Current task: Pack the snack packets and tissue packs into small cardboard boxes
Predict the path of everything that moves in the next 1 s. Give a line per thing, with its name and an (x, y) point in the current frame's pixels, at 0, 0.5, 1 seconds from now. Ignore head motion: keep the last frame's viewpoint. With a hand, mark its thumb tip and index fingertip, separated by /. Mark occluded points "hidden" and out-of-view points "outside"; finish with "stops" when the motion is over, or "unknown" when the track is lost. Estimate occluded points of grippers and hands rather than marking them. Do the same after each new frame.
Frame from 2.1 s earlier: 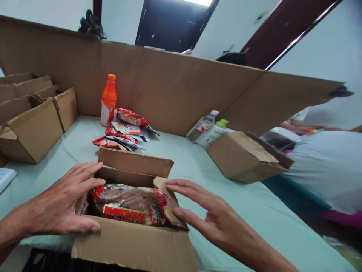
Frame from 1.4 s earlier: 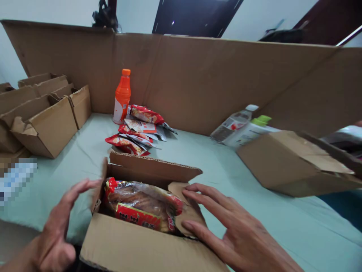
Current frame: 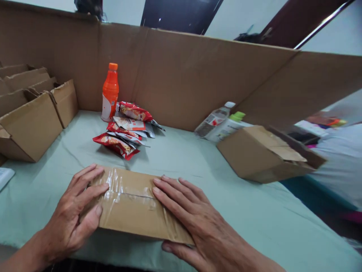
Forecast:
taped cardboard box: (141, 206) (132, 203) (280, 233)
right hand: (164, 246)/(152, 189) (170, 246)/(148, 188) (334, 268)/(338, 228)

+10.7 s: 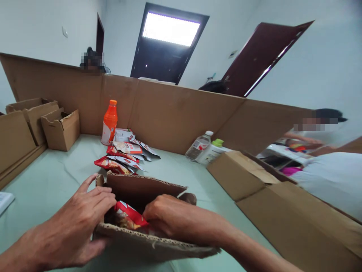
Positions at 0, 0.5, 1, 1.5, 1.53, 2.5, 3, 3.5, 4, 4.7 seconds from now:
small cardboard box with tape: (147, 219) (153, 209) (153, 208) (156, 224) (156, 223) (155, 219) (154, 217) (146, 217) stops
red snack packet: (129, 216) (142, 228) (142, 228) (142, 228) (142, 228) (142, 228) (142, 228) (142, 228) (142, 228) hidden
white Super Meal pouch: (126, 160) (126, 160) (138, 151) (160, 194) (156, 197) (136, 212) (136, 212) (136, 212) (136, 212) hidden
white Super Meal pouch: hidden hidden hidden (122, 159) (122, 159) (121, 158) (127, 176) (138, 207) (139, 203) hidden
left hand: (100, 231)/(120, 213) (114, 222)/(114, 236) (111, 218)/(115, 233) (102, 241)/(123, 237) (101, 240)/(122, 234) unknown
right hand: (153, 226)/(157, 239) (171, 152)/(163, 154) (144, 154)/(139, 156) (184, 207)/(178, 211) (176, 209)/(170, 215) (131, 167)/(126, 166) unknown

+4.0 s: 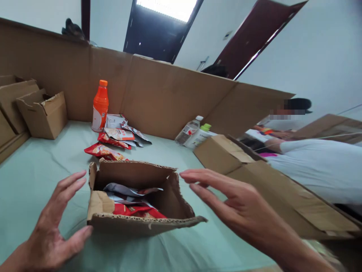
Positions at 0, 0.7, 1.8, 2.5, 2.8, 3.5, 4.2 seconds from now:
small cardboard box with tape: (139, 200) (139, 203) (181, 214) (209, 148) (204, 153) stops
red snack packet: (105, 153) (105, 153) (105, 153) (105, 153) (105, 153) (109, 156) (115, 153)
left hand: (84, 215)/(85, 181) (104, 198)/(110, 177) (151, 195)/(164, 188) (158, 206)/(163, 195) (163, 213)/(164, 199) (109, 212)/(113, 202) unknown
right hand: (190, 186)/(178, 180) (177, 224)/(156, 190) (207, 251)/(192, 211) (209, 150)/(218, 145) (208, 161)/(221, 154) (115, 163)/(115, 154) (122, 157)/(122, 153)

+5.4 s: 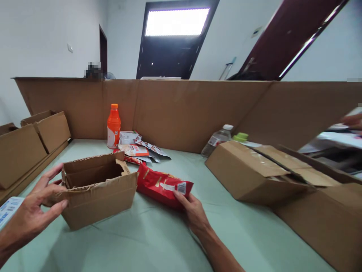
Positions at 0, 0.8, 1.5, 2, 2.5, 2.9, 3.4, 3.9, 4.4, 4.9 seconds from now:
small cardboard box with torn flaps: (97, 190) (107, 202) (108, 203) (106, 204) (108, 203) (108, 203) (111, 207) (114, 212) (117, 217) (128, 219)
red snack packet: (164, 188) (164, 196) (164, 196) (156, 192) (166, 195) (166, 199) (165, 209) (180, 174) (90, 174) (105, 208)
left hand: (64, 201)/(68, 192) (62, 213)/(63, 221) (63, 203)/(68, 212) (64, 201)/(70, 211) (65, 207)/(71, 210) (66, 206)/(72, 208) unknown
right hand: (173, 189)/(170, 188) (180, 185)/(182, 177) (156, 185)/(156, 171) (155, 184)/(154, 173) (161, 182)/(161, 177) (164, 186)/(165, 181) (161, 197)/(162, 195) (184, 176)/(190, 175) (121, 183)/(127, 186) (126, 206)/(123, 211)

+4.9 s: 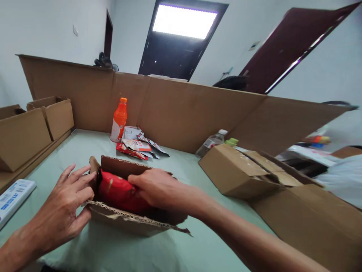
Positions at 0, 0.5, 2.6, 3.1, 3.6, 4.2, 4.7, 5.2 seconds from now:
small cardboard box with torn flaps: (136, 204) (135, 197) (139, 196) (139, 197) (139, 197) (137, 198) (140, 197) (142, 196)
red snack packet: (122, 193) (121, 204) (136, 204) stops
white and orange snack packet: (136, 144) (136, 144) (164, 169) (174, 173) stops
white Super Meal pouch: hidden hidden (147, 144) (148, 144) (188, 115) (130, 195) (137, 198) (137, 198)
white Super Meal pouch: hidden hidden (158, 147) (158, 147) (158, 147) (158, 147) (156, 149) (188, 127)
left hand: (83, 203)/(89, 205) (103, 210)/(113, 210) (105, 209)/(121, 205) unknown
right hand: (141, 191)/(137, 195) (140, 207)/(138, 213) (167, 166)/(168, 171) (142, 152)/(143, 149) (203, 134)/(198, 132) (157, 201)/(138, 194) (157, 152)/(158, 148) (192, 134)/(190, 140)

